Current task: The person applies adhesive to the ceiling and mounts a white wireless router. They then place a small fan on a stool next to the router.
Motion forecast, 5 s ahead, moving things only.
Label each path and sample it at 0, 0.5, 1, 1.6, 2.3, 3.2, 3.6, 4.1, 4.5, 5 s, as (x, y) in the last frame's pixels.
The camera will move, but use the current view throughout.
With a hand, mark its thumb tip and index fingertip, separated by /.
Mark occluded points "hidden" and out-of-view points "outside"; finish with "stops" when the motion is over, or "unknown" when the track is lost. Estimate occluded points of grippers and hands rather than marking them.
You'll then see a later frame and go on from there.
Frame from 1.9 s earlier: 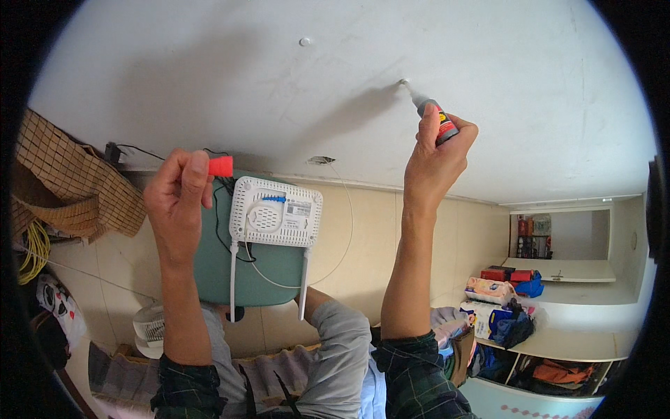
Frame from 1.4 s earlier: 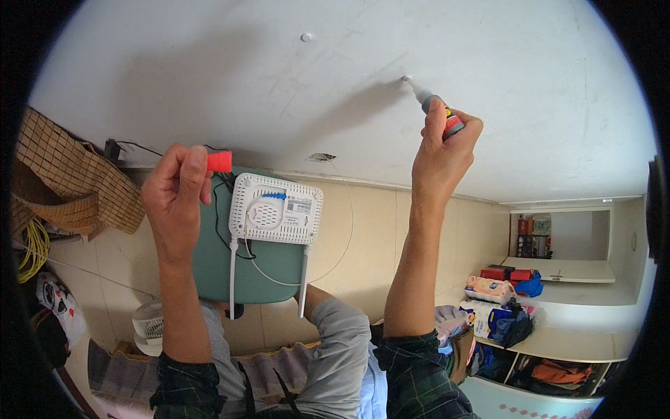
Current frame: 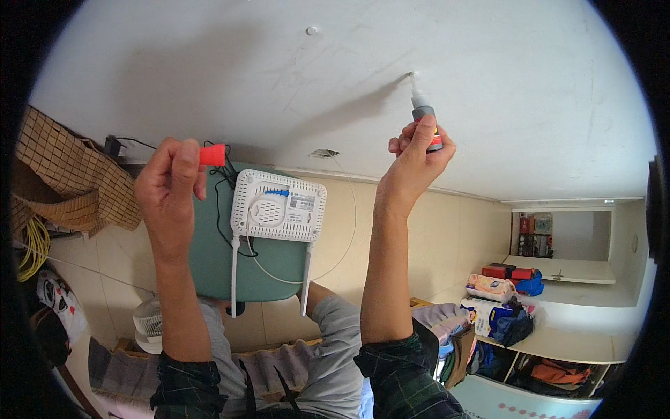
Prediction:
grey glue bottle: (426, 120) (423, 121) (349, 96) (340, 86) (346, 73) (341, 88) (342, 86) (337, 82) (354, 53) (349, 81)
red bottle cap: (211, 155) (208, 153) (201, 151) (185, 151) (182, 152) (185, 150) (181, 150) (182, 150) (183, 149) (173, 149)
left hand: (187, 147)/(196, 168) (183, 145)/(192, 167) (177, 144)/(186, 167) (159, 144)/(173, 169) (155, 149)/(170, 171) (160, 143)/(171, 168) (157, 143)/(169, 170) (157, 144)/(172, 165) (155, 142)/(171, 164) (147, 144)/(162, 166)
right hand: (433, 117)/(425, 125) (444, 124)/(421, 130) (361, 93)/(356, 102) (351, 77)/(351, 91) (330, 62)/(361, 81) (350, 80)/(351, 92) (344, 76)/(354, 90) (317, 73)/(354, 82) (334, 41)/(373, 52) (359, 71)/(360, 84)

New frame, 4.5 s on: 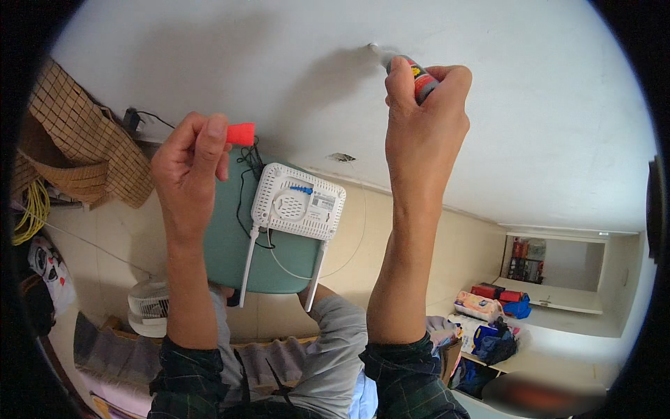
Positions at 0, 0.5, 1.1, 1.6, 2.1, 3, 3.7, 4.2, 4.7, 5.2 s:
grey glue bottle: (412, 78) (398, 99) (390, 130) (392, 105) (425, 124) (463, 143) (454, 142) (386, 226) (361, 252) (360, 249)
red bottle cap: (240, 133) (230, 131) (231, 132) (230, 130) (227, 131) (226, 131) (231, 130) (255, 136) (261, 133) (262, 132)
left hand: (213, 121)/(222, 146) (204, 120)/(211, 147) (206, 120)/(214, 146) (204, 119)/(214, 145) (202, 119)/(212, 141) (201, 117)/(210, 145) (207, 119)/(219, 136) (245, 127)/(244, 140) stops
right hand: (399, 64)/(427, 80) (411, 92)/(406, 104) (411, 127)/(394, 133) (412, 101)/(396, 109) (444, 124)/(428, 132) (463, 133)/(467, 146) (459, 139)/(457, 146) (402, 228)/(391, 223) (360, 248)/(363, 248) (355, 246)/(362, 245)

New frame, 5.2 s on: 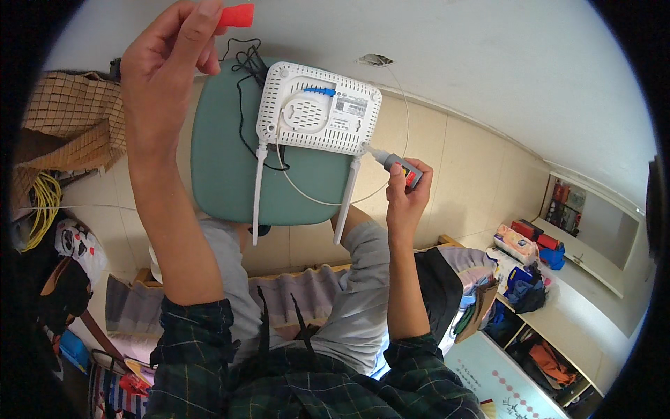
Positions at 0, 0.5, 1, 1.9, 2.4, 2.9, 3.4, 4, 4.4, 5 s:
grey glue bottle: (401, 169) (400, 170) (398, 167) (369, 159) (315, 148) (316, 146) (337, 89) (325, 80) stops
red bottle cap: (237, 16) (231, 14) (230, 15) (226, 17) (206, 20) stops
left hand: (207, 10)/(216, 27) (202, 11)/(212, 27) (201, 12)/(213, 26) (196, 4)/(204, 27) (172, 4)/(185, 34) stops
right hand: (395, 165)/(404, 164) (390, 166)/(408, 163) (385, 164)/(406, 159) (368, 154)/(373, 152) (297, 152)/(324, 138) (298, 150)/(326, 135) (318, 88)/(347, 80) (304, 79)/(337, 68) stops

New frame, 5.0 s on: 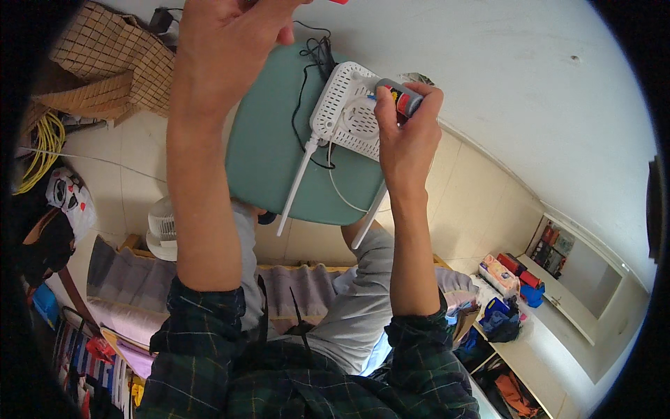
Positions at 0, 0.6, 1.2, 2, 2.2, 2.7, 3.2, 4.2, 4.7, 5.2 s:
grey glue bottle: (397, 96) (465, 157) (459, 147) (460, 145) (460, 146) (460, 144) (399, 94) (400, 92) (403, 105) (467, 285)
red bottle cap: (339, 1) outside outside hidden hidden hidden hidden outside (342, 41) (431, 279)
left hand: outside/(301, 1) outside outside outside/(291, 7) outside/(292, 5) outside/(305, 0) outside outside (338, 32)/(328, 40) (430, 284)/(418, 269)
right hand: (380, 90)/(409, 90) (461, 147)/(470, 154) (452, 137)/(465, 145) (452, 136)/(466, 143) (452, 137)/(467, 144) (450, 134)/(464, 140) (382, 89)/(410, 87) (381, 87)/(411, 85) (417, 105)/(405, 109) (483, 291)/(472, 273)

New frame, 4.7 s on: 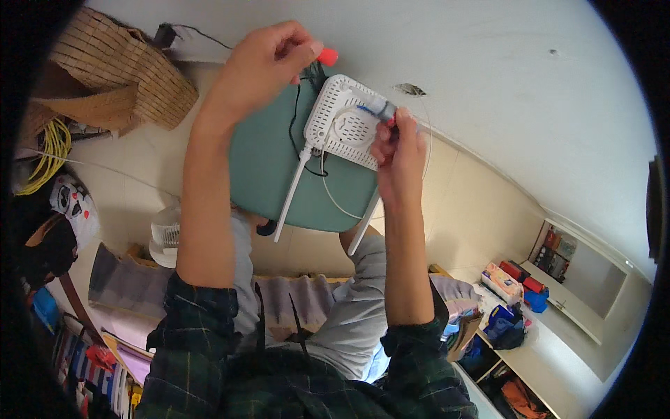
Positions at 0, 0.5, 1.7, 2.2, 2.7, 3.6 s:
grey glue bottle: (388, 112) (454, 273) (370, 369) (348, 352) (322, 325) (283, 227)
red bottle cap: (327, 56) (419, 286) (329, 417) (300, 398) (281, 375) (258, 254)
left hand: (322, 47)/(315, 55) (405, 262)/(396, 251) (315, 397)/(319, 381) (288, 375)/(287, 354) (266, 350)/(265, 328) (252, 237)/(250, 220)
right hand: (401, 111)/(391, 115) (471, 282)/(460, 264) (379, 384)/(379, 358) (362, 362)/(362, 326) (338, 333)/(335, 299) (359, 257)/(340, 241)

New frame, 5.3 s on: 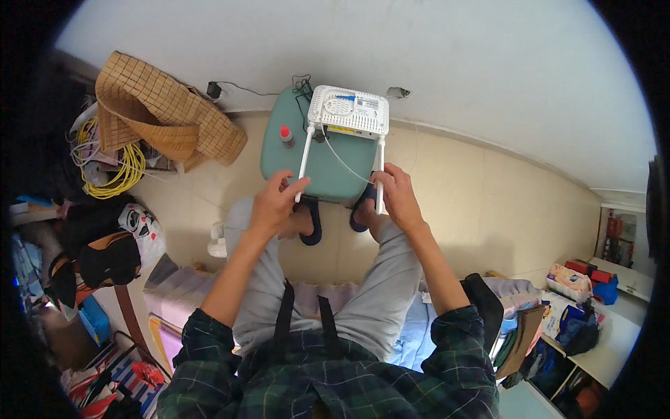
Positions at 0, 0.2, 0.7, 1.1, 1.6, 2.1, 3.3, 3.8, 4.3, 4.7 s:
white wireless router: (349, 111) (352, 101) (361, 70) (370, 38) (372, 48) (375, 22) (374, 8) (373, 7) (376, 9) (389, 12)
left hand: (289, 195)/(304, 181) (301, 154)/(309, 137) (315, 33)/(322, 22) (317, 56)/(304, 15) (343, 64)/(334, 36) (344, 41)/(322, 25) (343, 9)/(320, 18) (345, 8)/(324, 18) (356, 11)/(328, 19) (364, 9)/(335, 12)
right hand: (385, 188)/(378, 173) (394, 156)/(394, 139) (420, 63)/(420, 61) (448, 13)/(444, 15) (442, 19)/(440, 20) outside (422, 9)/outside (422, 11)/outside (427, 12)/outside (442, 16)/outside

